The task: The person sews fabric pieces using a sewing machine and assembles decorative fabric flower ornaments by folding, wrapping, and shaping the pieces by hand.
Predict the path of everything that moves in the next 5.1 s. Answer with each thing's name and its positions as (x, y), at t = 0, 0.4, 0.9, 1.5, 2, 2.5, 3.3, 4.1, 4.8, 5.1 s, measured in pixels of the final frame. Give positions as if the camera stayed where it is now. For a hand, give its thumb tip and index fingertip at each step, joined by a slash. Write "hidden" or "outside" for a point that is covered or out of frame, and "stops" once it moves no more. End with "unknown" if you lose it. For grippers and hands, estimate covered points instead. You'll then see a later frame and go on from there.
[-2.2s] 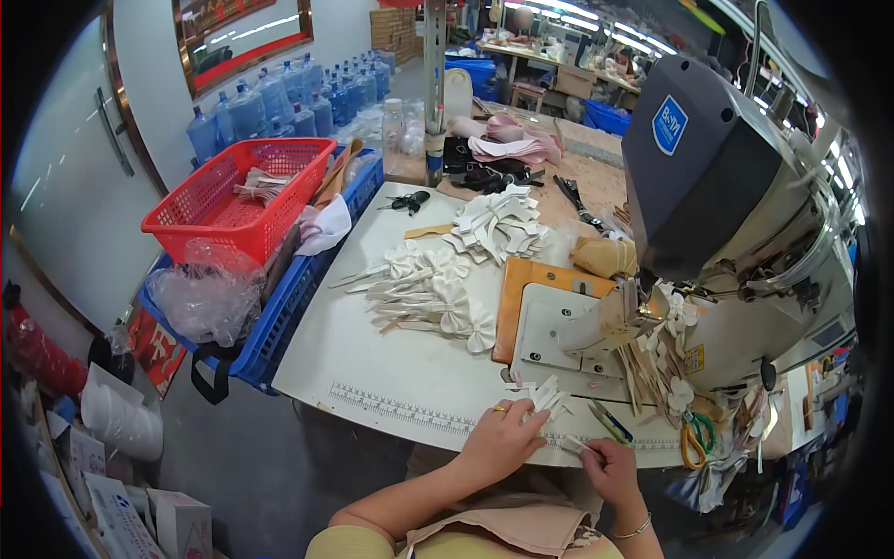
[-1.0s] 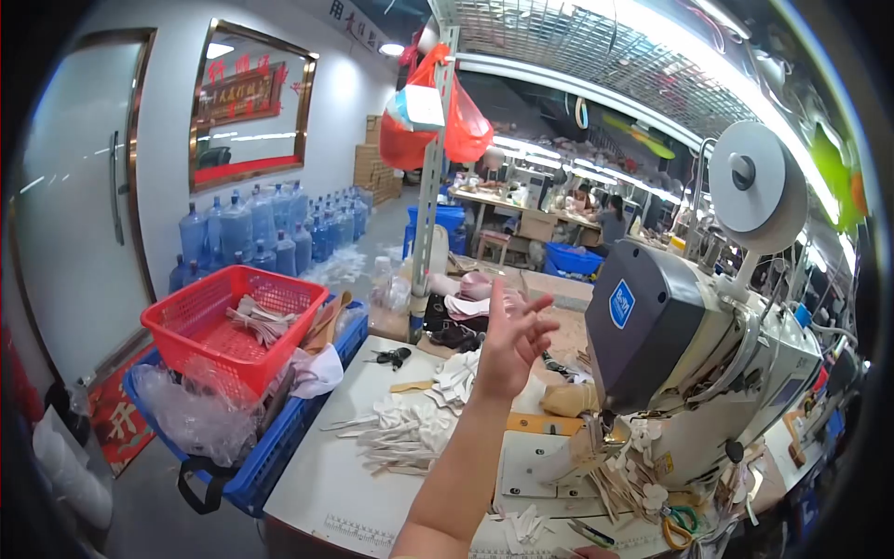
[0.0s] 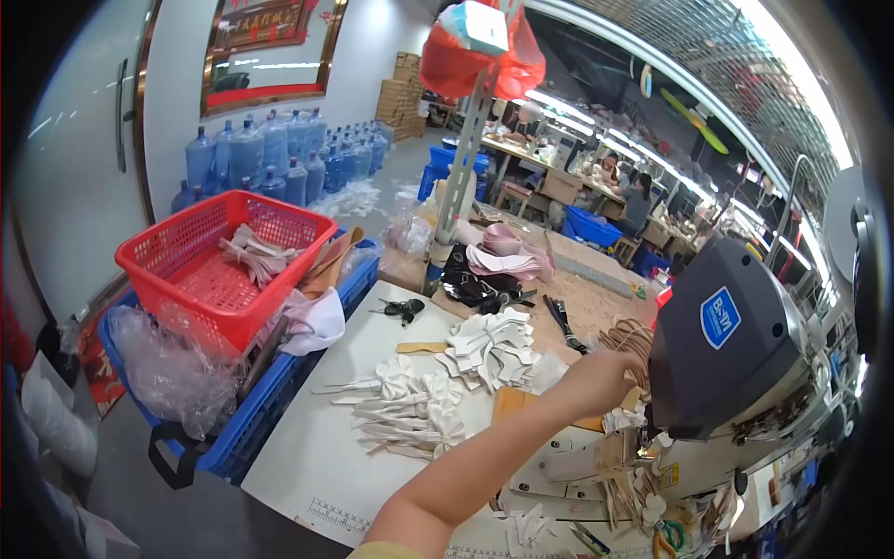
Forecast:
narrow white fabric strip: hidden hidden hidden (568, 555) (568, 558) outside (572, 547) (579, 534) (576, 531) (564, 524)
left hand: (631, 378)/(642, 362) (603, 438)/(622, 423) (601, 438)/(623, 415) (622, 374)/(648, 352) (532, 496)/(562, 470) (596, 459)/(620, 397) outside (551, 548)/(549, 540) (561, 533)/(577, 527) (553, 531)/(550, 524)
right hand: outside/(574, 557) outside outside/(577, 556) outside/(576, 552) outside/(575, 555) outside/(577, 556) (579, 554)/(576, 547) (588, 543)/(582, 537) (583, 533)/(573, 529) (572, 531)/(563, 526)

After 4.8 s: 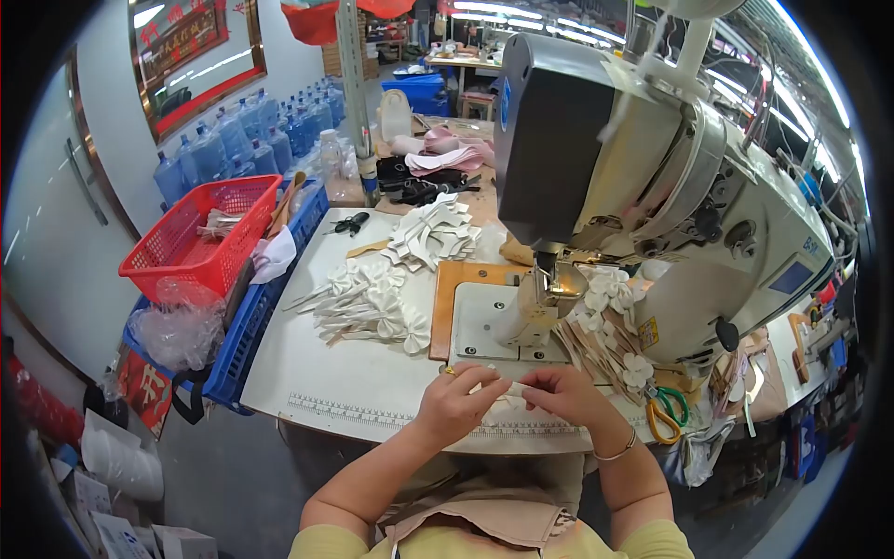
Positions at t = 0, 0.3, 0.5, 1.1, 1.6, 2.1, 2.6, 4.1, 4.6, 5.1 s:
narrow white fabric strip: (514, 389) (498, 381) (495, 384) (492, 385) (520, 371) (556, 284) (556, 282) (502, 379) (515, 402) (499, 400)
white fabric flower: hidden hidden hidden hidden hidden hidden hidden (606, 311) (512, 371) (498, 366)
left hand: (494, 390)/(506, 381) (480, 386)/(476, 379) (487, 390)/(481, 386) (486, 392)/(480, 389) (513, 375)/(506, 369) (535, 279)/(536, 277) (531, 280)/(530, 272) (483, 365)/(484, 354) (513, 386)/(513, 354) (487, 401)/(495, 378)
right hand: (525, 392)/(518, 389) (513, 390)/(507, 387) (508, 391)/(502, 387) (499, 394)/(497, 389) (525, 378)/(524, 375) (579, 291)/(576, 282) (579, 291)/(575, 284) (597, 311)/(609, 310) (526, 374)/(525, 354) (510, 379)/(509, 380)

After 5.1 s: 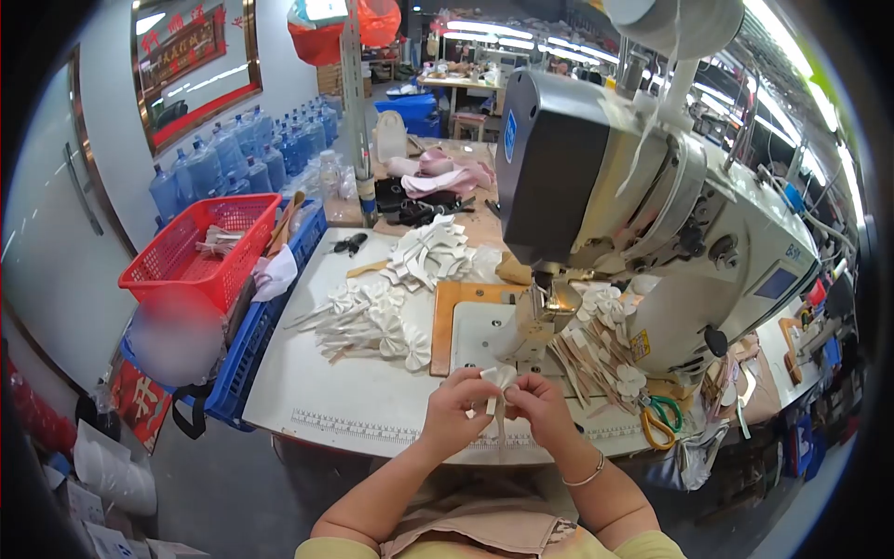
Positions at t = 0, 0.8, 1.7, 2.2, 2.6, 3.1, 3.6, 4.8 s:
narrow white fabric strip: (500, 412) (483, 452) (506, 454) (502, 462) hidden hidden hidden hidden
white fabric flower: (499, 380) (501, 416) (512, 437) (516, 446) (511, 435) (512, 441) (512, 431) (515, 442)
left hand: (489, 414)/(496, 391) (486, 433)/(495, 418) (500, 455)/(503, 445) (499, 452)/(506, 433) (502, 451)/(509, 439) (500, 455)/(505, 448) (501, 449)/(495, 445) (506, 455)/(507, 452)
right hand: (510, 392)/(509, 393) (612, 288)/(612, 292) (513, 451)/(513, 440) (514, 463)/(518, 448) (510, 449)/(517, 434) (510, 456)/(517, 440) (499, 441)/(504, 432) (510, 456)/(514, 441)

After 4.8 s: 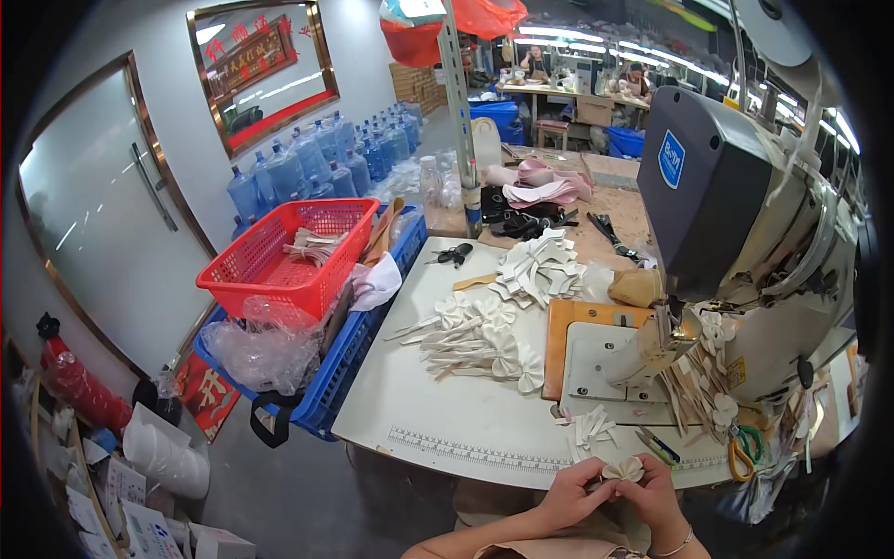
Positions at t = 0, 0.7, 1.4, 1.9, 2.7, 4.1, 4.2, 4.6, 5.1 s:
white fabric flower: (623, 471) (634, 477) (634, 474) (630, 476) (638, 480) (643, 490) (637, 488) (615, 449) (598, 434)
left hand: (613, 484)/(614, 481) (621, 489)/(624, 484) (622, 487)/(622, 485) (617, 491)/(615, 487) (626, 486)/(618, 484) (629, 492)/(621, 492) (626, 496)/(619, 498) (608, 466)/(611, 462) (591, 447)/(594, 438)
right hand: (617, 485)/(622, 469) (627, 492)/(632, 472) (627, 489)/(631, 472) (634, 485)/(636, 468) (624, 495)/(623, 479) (629, 504)/(631, 486) (629, 501)/(624, 483) (610, 471)/(606, 463) (600, 457)/(598, 450)

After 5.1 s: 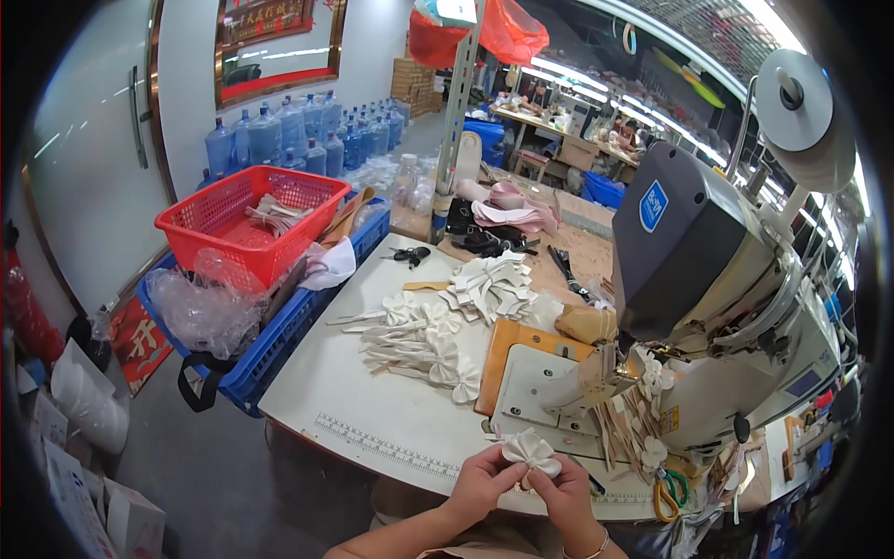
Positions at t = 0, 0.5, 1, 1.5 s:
white fabric flower: (531, 453) (504, 424) hidden hidden
left hand: (523, 464)/(527, 456) (498, 433)/(499, 429) (532, 491)/(532, 485) (535, 509)/(535, 507)
right hand: (531, 475)/(529, 468) (542, 458)/(555, 439) (522, 503)/(519, 474) (534, 516)/(529, 502)

